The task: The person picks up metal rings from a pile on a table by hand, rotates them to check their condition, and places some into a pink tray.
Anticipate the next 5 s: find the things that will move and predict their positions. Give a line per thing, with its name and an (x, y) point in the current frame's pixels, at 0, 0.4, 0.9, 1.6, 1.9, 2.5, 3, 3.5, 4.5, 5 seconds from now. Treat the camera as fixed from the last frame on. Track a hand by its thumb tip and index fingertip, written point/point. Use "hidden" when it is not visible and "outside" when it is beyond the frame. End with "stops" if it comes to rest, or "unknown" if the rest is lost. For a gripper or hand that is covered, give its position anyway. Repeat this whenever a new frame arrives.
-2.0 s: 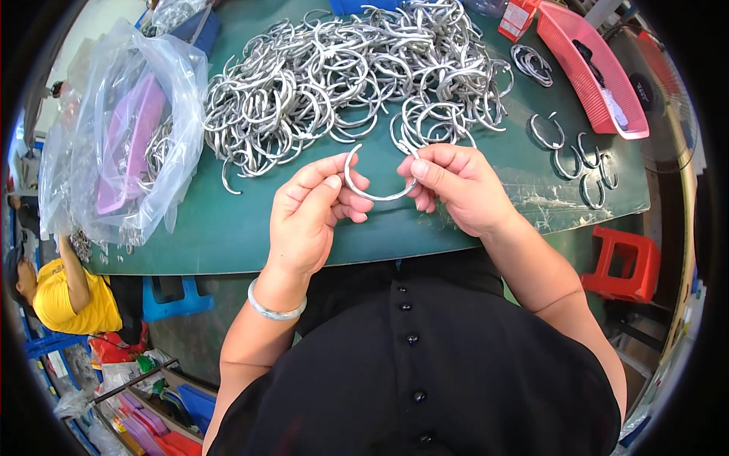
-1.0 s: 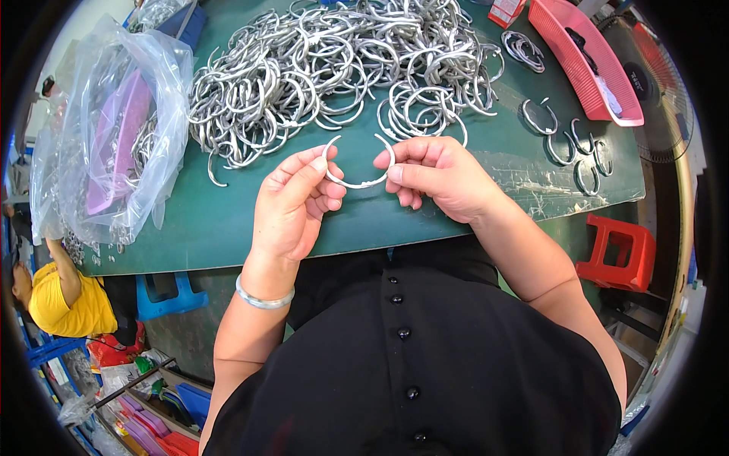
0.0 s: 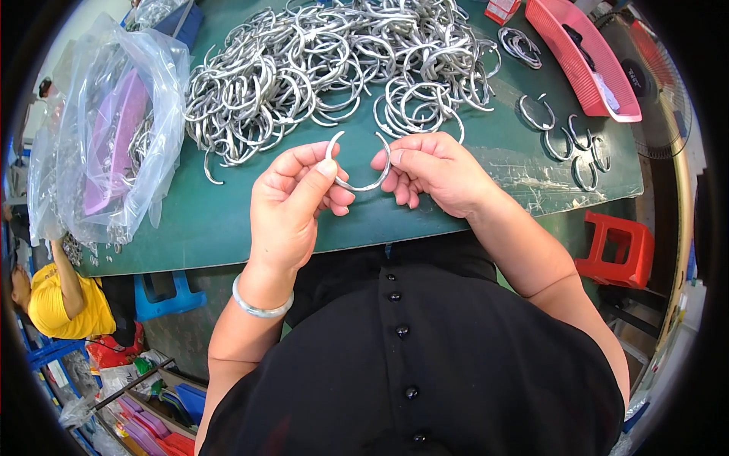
open silver metal ring: (359, 163) (359, 163) (365, 165) (357, 169) (343, 176) (348, 176) (359, 184) (356, 186) (207, 172) hidden
left hand: (327, 162)/(335, 149) (330, 161)/(338, 147) (342, 175)/(344, 154) (321, 184)/(324, 163) (313, 175)/(317, 154) (322, 177)/(324, 156) (324, 190)/(323, 178) (319, 191)/(321, 181) (193, 175)/(181, 159) (169, 157)/(154, 138)
right hand: (393, 153)/(378, 166) (392, 155)/(375, 165) (393, 158)/(376, 164) (395, 165)/(377, 155) (390, 192)/(376, 176) (396, 186)/(386, 175) (407, 179)/(398, 165) (404, 183)/(397, 152) (446, 133)/(444, 116) (425, 107)/(416, 100)

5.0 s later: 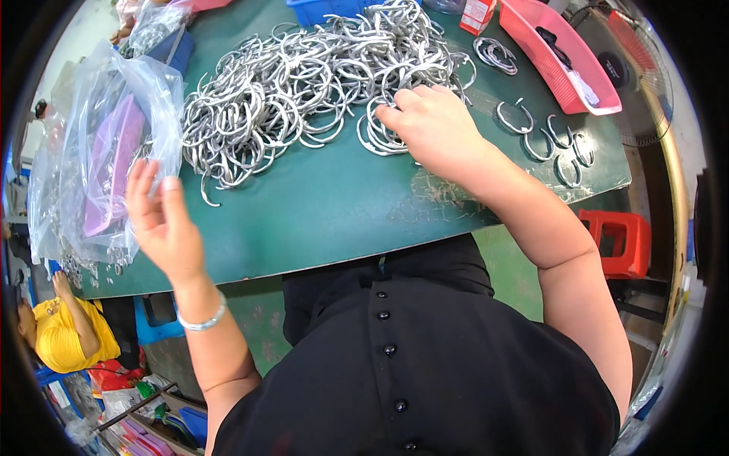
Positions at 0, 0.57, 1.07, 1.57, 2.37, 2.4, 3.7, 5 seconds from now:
open silver ring with ornament: (422, 145) (422, 145) (422, 145) (422, 145) (425, 144) (422, 147) (347, 201) (341, 209)
left hand: (168, 182)/(153, 164) (300, 201)/(303, 188) (312, 211)/(314, 199) (318, 214)/(318, 202) (333, 221)/(335, 207) (339, 223)/(343, 208) (313, 201)/(331, 199) (303, 198)/(323, 196)
right hand: (403, 123)/(395, 117) (432, 118)/(428, 110) (449, 110)/(437, 102) (445, 92)/(435, 85) (450, 157)/(445, 150) (448, 158)/(442, 150) (388, 172)/(376, 176) (378, 197)/(378, 193)

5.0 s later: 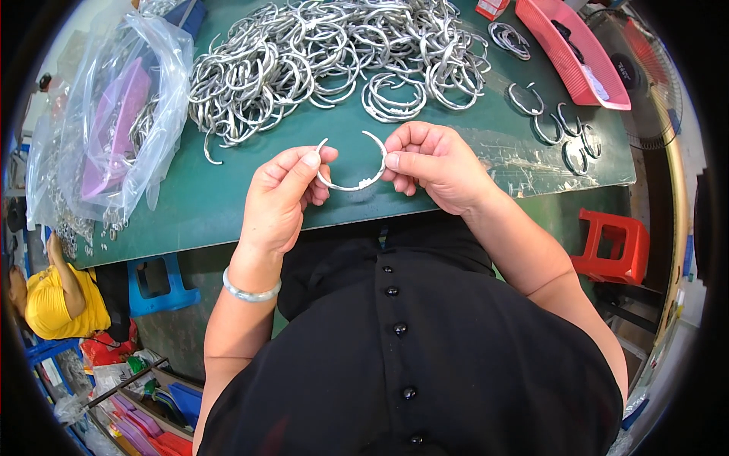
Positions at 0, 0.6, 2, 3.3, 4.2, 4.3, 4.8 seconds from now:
open silver ring with ornament: (351, 163) (345, 183) (377, 212) (380, 190) (409, 183) (407, 183) (398, 177)
left hand: (312, 153)/(332, 153) (310, 169)/(329, 169) (330, 193)/(350, 187) (347, 185)/(364, 173) (387, 210)/(395, 188) (390, 208)/(398, 186) (390, 197)/(395, 172)
right hand: (389, 157)/(389, 154) (386, 178)/(381, 179) (413, 206)/(406, 208) (417, 198)/(410, 192) (420, 174)/(409, 166) (417, 175)/(406, 168) (408, 180)/(395, 179)

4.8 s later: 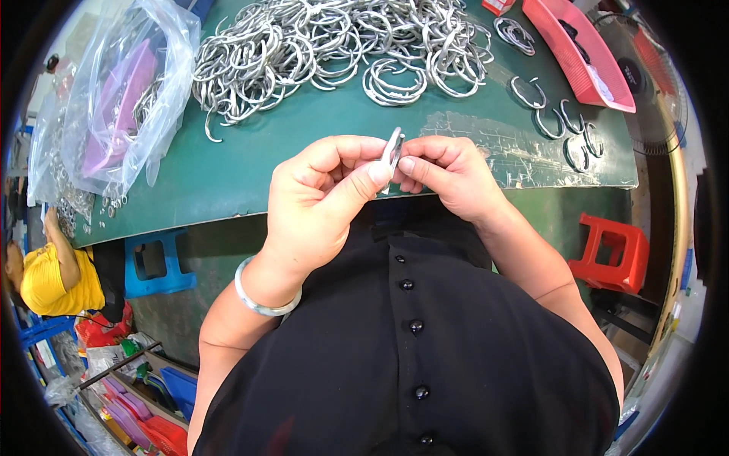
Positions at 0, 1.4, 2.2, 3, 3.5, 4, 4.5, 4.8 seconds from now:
open silver ring with ornament: (392, 154) (352, 162) (437, 136) (561, 125) stops
open silver metal ring: (529, 92) (529, 92) (529, 92) (529, 92) (537, 89) (543, 105) (548, 122) (548, 122)
left hand: (383, 171)/(389, 148) (333, 149)/(348, 142) (335, 156)/(349, 144) (333, 161)/(343, 150) unknown
right hand: (404, 162)/(392, 161) (370, 182)/(368, 175) (459, 157)/(452, 151) (564, 122)/(569, 113) (539, 107)/(536, 102) (500, 113)/(504, 100) (449, 104)/(448, 101) (444, 107)/(444, 106)

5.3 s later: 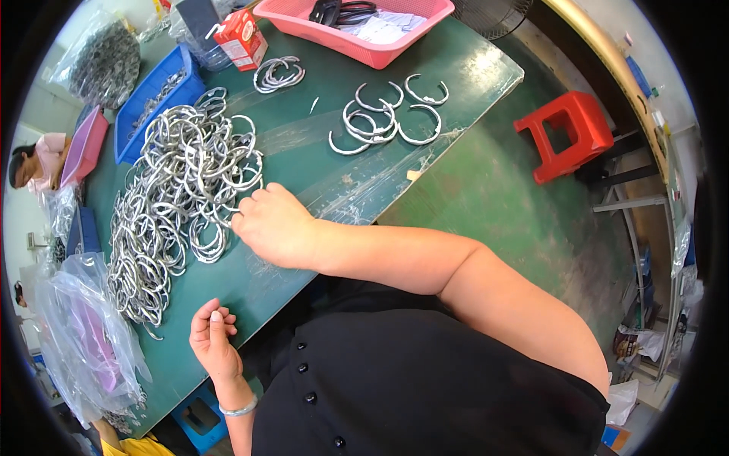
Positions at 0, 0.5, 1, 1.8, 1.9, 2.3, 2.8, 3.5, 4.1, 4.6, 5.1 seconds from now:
open silver ring with ornament: (366, 122) (366, 122) (366, 122) (310, 167) (290, 209) (263, 246) (260, 246) (253, 241) (273, 156) (281, 72) (281, 72)
right hand: (253, 231)/(252, 228) (248, 245)/(246, 239) (391, 120)/(382, 116) (353, 172)/(344, 170) (333, 206)/(325, 205) (300, 251)/(287, 248) (290, 250)/(269, 235) (282, 231)/(263, 217) (292, 145)/(286, 133) (311, 71)/(312, 61) (422, 129)/(417, 117)

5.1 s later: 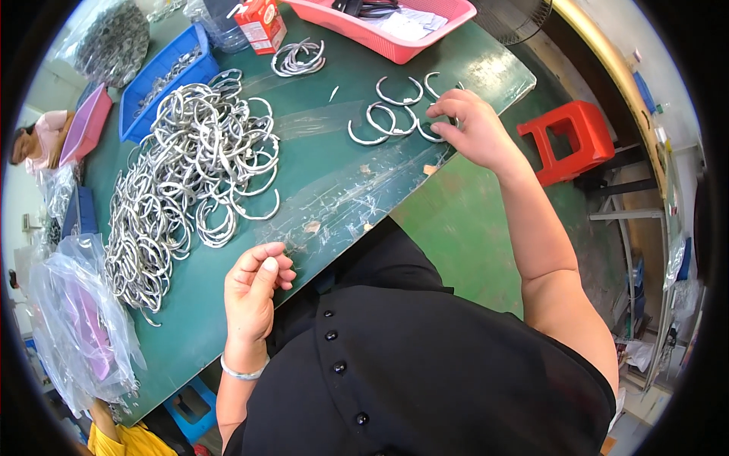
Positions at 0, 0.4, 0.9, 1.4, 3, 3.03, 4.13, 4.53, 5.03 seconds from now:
open silver metal ring: (371, 125) (371, 125) (371, 125) (368, 125) (374, 105) (374, 106) (369, 136) (375, 157) (368, 158)
open silver metal ring: (393, 120) (391, 120) (386, 156) (384, 165) stops
left hand: (271, 259)/(279, 246) (285, 251)/(291, 238) (294, 241)/(301, 230) (347, 216)/(352, 181) (375, 201)/(375, 167) (374, 197)/(372, 162) (347, 150)/(363, 161) (357, 160)/(363, 175) (355, 162)/(346, 181)
right hand: (439, 126)/(435, 114) (422, 134)/(417, 124) (415, 164)/(411, 158) (382, 147)/(382, 138) (403, 95)/(392, 100) (404, 97)/(392, 102) (422, 121)/(406, 123) (474, 120)/(471, 113) (462, 135)/(462, 126)

